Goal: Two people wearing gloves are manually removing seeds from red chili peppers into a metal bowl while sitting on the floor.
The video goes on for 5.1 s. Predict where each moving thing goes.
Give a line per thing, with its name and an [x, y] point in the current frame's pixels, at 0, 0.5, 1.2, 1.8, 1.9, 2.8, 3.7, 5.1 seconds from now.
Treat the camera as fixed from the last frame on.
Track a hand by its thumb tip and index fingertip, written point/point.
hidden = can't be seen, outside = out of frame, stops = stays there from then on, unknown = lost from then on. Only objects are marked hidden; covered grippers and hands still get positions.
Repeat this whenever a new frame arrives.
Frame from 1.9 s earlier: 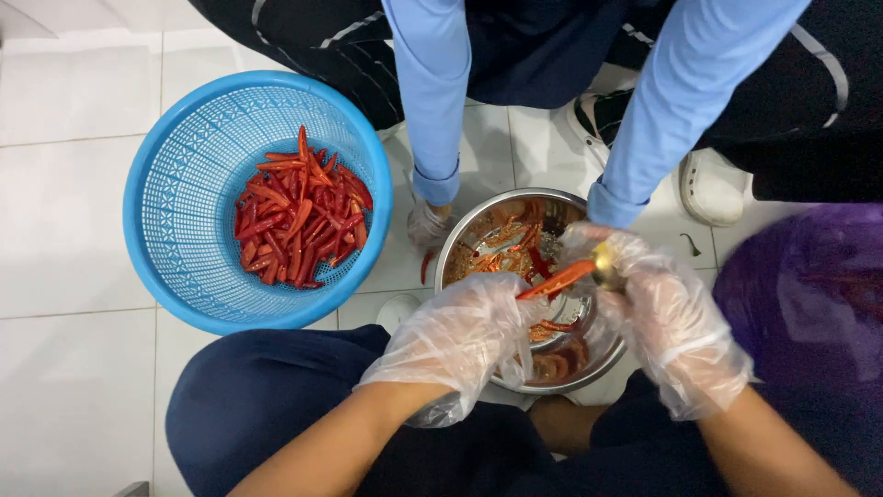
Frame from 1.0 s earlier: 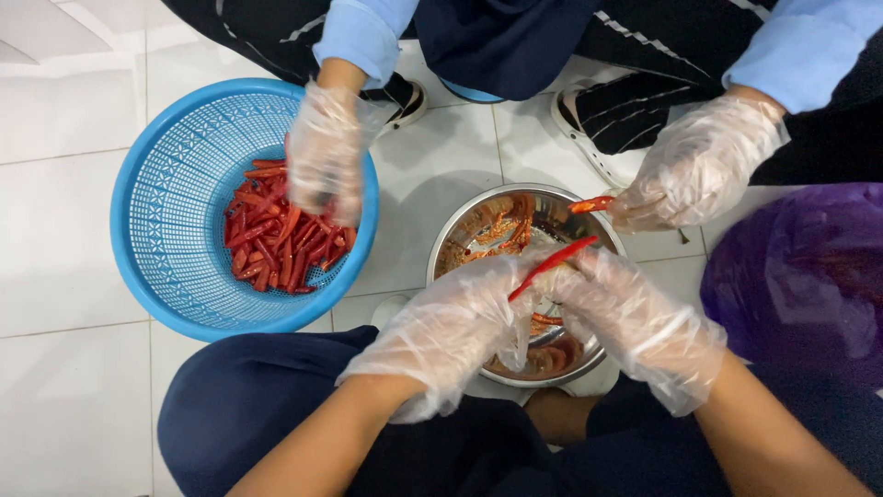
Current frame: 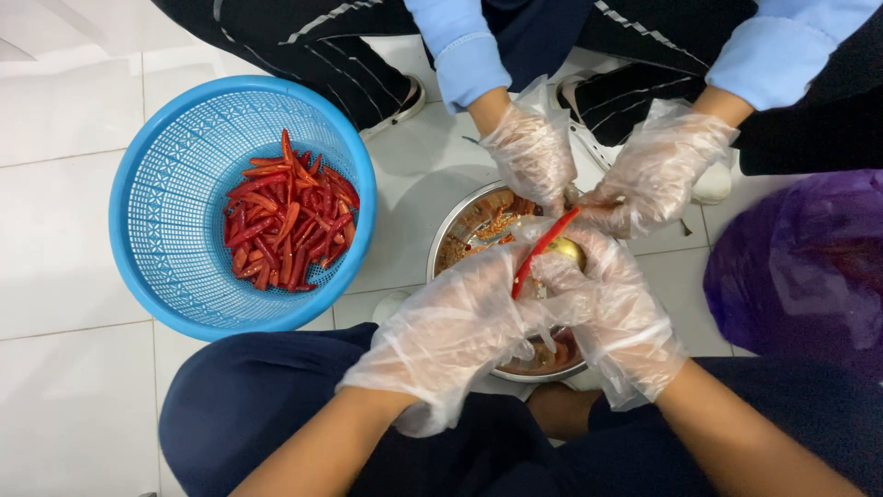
small gold spoon: [564, 253] [535, 271] [532, 279] [569, 264] [567, 256] [564, 274] [584, 249] [578, 270]
red chili pepper: [539, 248] [546, 247] [540, 252] [527, 263] [520, 257] [510, 277] [560, 225] [515, 303]
left hand: [449, 280]/[451, 282] [442, 284]/[444, 287] [489, 283]/[492, 290] [490, 289]/[487, 265] [488, 281]/[484, 265] [501, 298]/[508, 281] [546, 265]/[531, 216] [516, 286]/[512, 269]
right hand: [523, 268]/[534, 229] [550, 293]/[536, 254] [522, 283]/[517, 248] [515, 282]/[509, 256] [541, 266]/[535, 254] [528, 294]/[528, 289] [541, 229]/[544, 241] [541, 284]/[540, 286]

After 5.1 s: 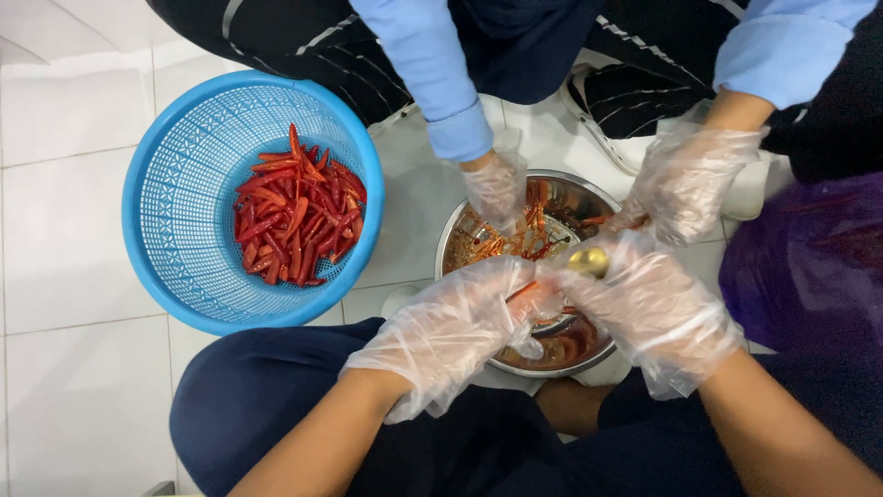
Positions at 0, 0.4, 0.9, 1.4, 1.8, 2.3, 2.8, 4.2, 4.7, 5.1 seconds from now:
small gold spoon: [589, 261] [627, 233] [598, 240] [531, 336] [504, 334] [489, 381] [477, 429] [403, 232] [509, 272] [485, 265]
red chili pepper: [524, 294] [546, 260] [539, 262] [504, 196] [517, 204] [533, 213] hidden [379, 216] hidden hidden
left hand: [525, 277]/[522, 260] [486, 275]/[491, 237] [531, 257]/[551, 250] [503, 234]/[519, 268] [506, 219]/[527, 270] [520, 248]/[513, 181] [513, 263]/[532, 232] [241, 250]/[209, 198] unknown
right hand: [551, 275]/[550, 278] [582, 238]/[597, 248] [561, 248]/[577, 253] [482, 338]/[489, 312] [479, 342]/[488, 331] [460, 402]/[474, 398] [447, 456]/[464, 443] [373, 235]/[385, 220] [518, 291]/[526, 294] [471, 264]/[493, 277]

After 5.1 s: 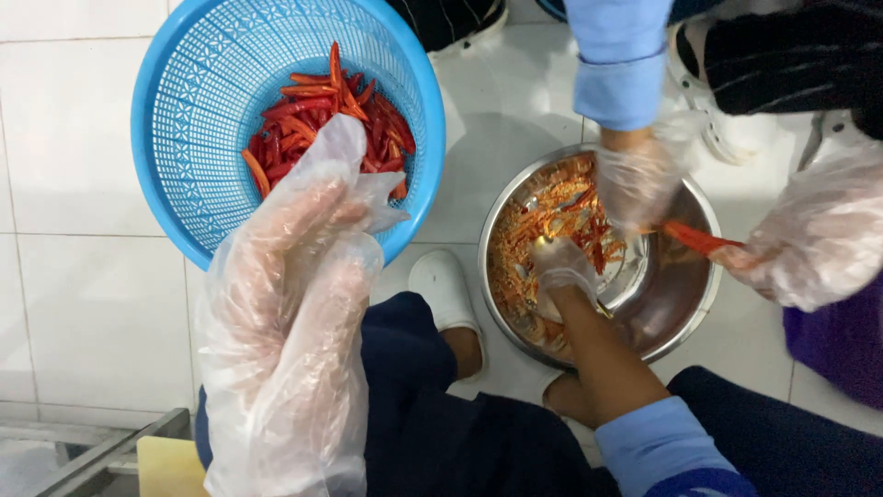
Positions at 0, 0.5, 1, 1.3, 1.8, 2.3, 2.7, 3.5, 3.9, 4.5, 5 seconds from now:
small gold spoon: [542, 244] [621, 299] [661, 324] [689, 342] [647, 418] [642, 409] [640, 375] [623, 359] [687, 362] [631, 378] [625, 372]
red chili pepper: hidden [600, 279] [648, 352] [641, 374] [660, 394] [657, 383] [637, 352] [617, 340] [617, 384] [633, 378] [625, 369]
right hand: [527, 242]/[548, 258] [582, 291]/[593, 300] [699, 315]/[646, 311] [669, 371]/[703, 294] [654, 416]/[602, 374] [636, 423]/[588, 396] [622, 388]/[628, 342] [614, 374]/[622, 307] [665, 368]/[660, 298] [617, 401]/[618, 310] [616, 392]/[620, 307]

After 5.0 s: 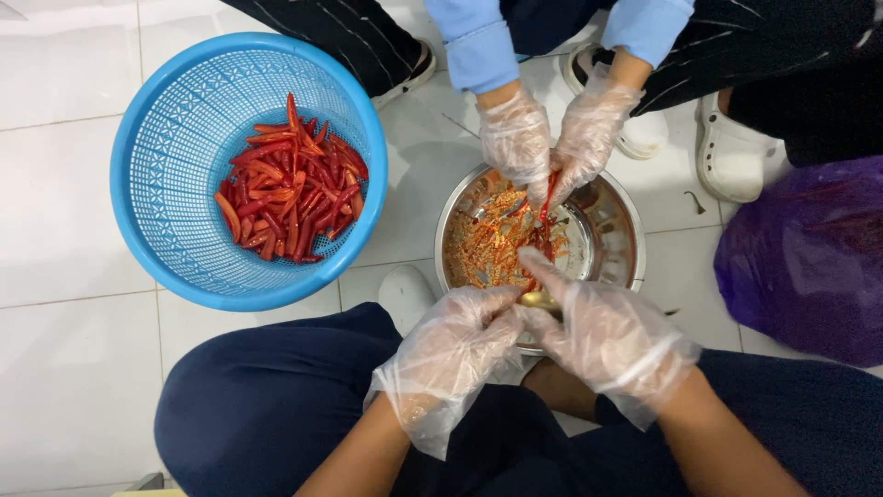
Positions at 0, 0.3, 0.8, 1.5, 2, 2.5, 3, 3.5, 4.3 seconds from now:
small gold spoon: [538, 298] [550, 277] [536, 310] [530, 304] [556, 273] [550, 273] [555, 288] [542, 299] [614, 296]
red chili pepper: [530, 287] [516, 300] [501, 315] [509, 304] [515, 296] [511, 295] [524, 273] [531, 278] hidden
left hand: [518, 315]/[535, 327] [510, 311]/[531, 315] [519, 326]/[532, 309] [515, 312]/[506, 329] [500, 298]/[522, 300] [495, 295]/[512, 322] [510, 310]/[531, 249] [514, 314]/[525, 287] [293, 217]/[241, 180]
right hand: [532, 314]/[527, 248] [542, 297]/[538, 241] [537, 326]/[518, 275] [538, 310]/[517, 281] [558, 305]/[538, 267] [551, 287]/[538, 243] [573, 305]/[565, 254] [555, 294]/[554, 240] [507, 274]/[528, 265]

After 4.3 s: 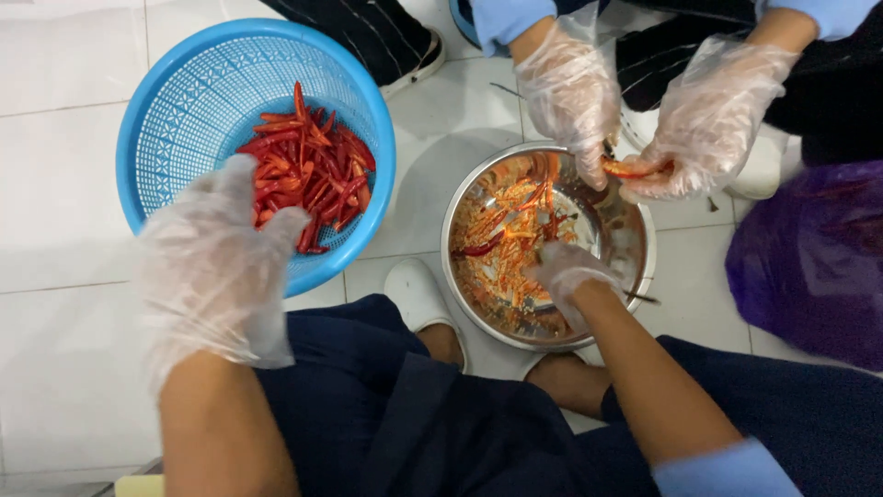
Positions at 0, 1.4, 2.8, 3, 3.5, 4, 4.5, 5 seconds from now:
small gold spoon: [628, 293] [635, 233] [591, 281] [575, 289] [569, 293] [600, 272] [569, 300] [592, 271]
red chili pepper: hidden [586, 240] [573, 258] [576, 262] [574, 264] [554, 275] [569, 273] [544, 283]
left hand: [307, 202]/[255, 163] [547, 270]/[569, 255] [548, 285]/[565, 285] [537, 299]/[541, 307] [540, 303]/[551, 312] [532, 316]/[544, 319] [544, 303]/[550, 287] [542, 298]/[546, 294]
right hand: [519, 267]/[541, 259] [645, 214]/[622, 262] [579, 270]/[589, 306] [562, 286]/[570, 298] [559, 295]/[573, 305] [590, 277]/[594, 285] [565, 302]/[575, 297] [576, 283]/[603, 287]

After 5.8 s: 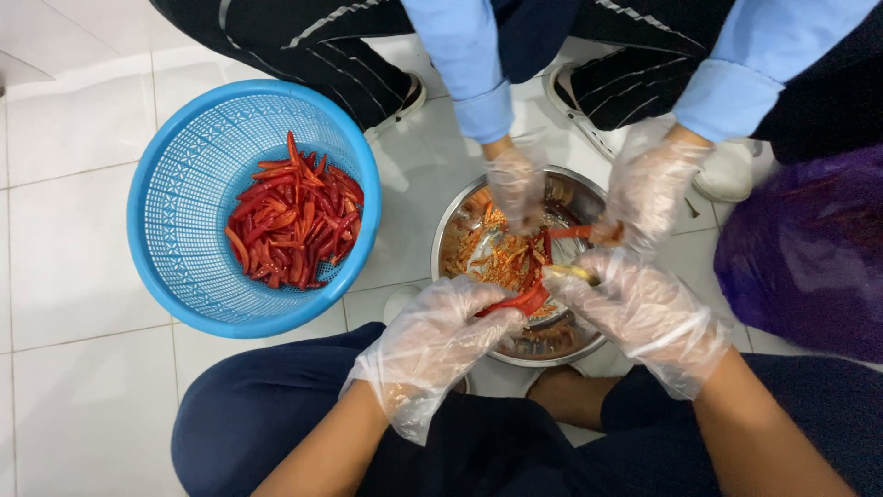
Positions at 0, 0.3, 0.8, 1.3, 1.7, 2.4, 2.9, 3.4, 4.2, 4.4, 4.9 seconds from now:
small gold spoon: [568, 275] [553, 275] [543, 284] [528, 308] [556, 283] [658, 339] [650, 330] [643, 323] [594, 311] [578, 307] [530, 295]
red chili pepper: [521, 300] [525, 310] [516, 309] [508, 307] [502, 305] [448, 254] [438, 250] hidden hidden hidden hidden
red chili pepper: hidden hidden hidden hidden hidden hidden hidden [529, 245] [529, 245] [554, 292] [483, 277]
left hand: [516, 307]/[517, 313] [527, 314]/[525, 318] [514, 320]/[519, 329] [508, 319]/[519, 306] [504, 314]/[511, 303] [487, 290]/[473, 251] [422, 234]/[463, 230] [280, 219]/[201, 180] [420, 265]/[399, 211] [451, 280]/[434, 264] [503, 282]/[511, 306]
right hand: [551, 278]/[563, 303] [558, 280]/[556, 303] [546, 279]/[544, 304] [521, 318]/[538, 307] [534, 300]/[545, 315] [535, 324]/[536, 311] [547, 327]/[542, 322] [576, 333]/[580, 313] [520, 249]/[541, 264] [537, 281]/[556, 293] [510, 298]/[504, 303]

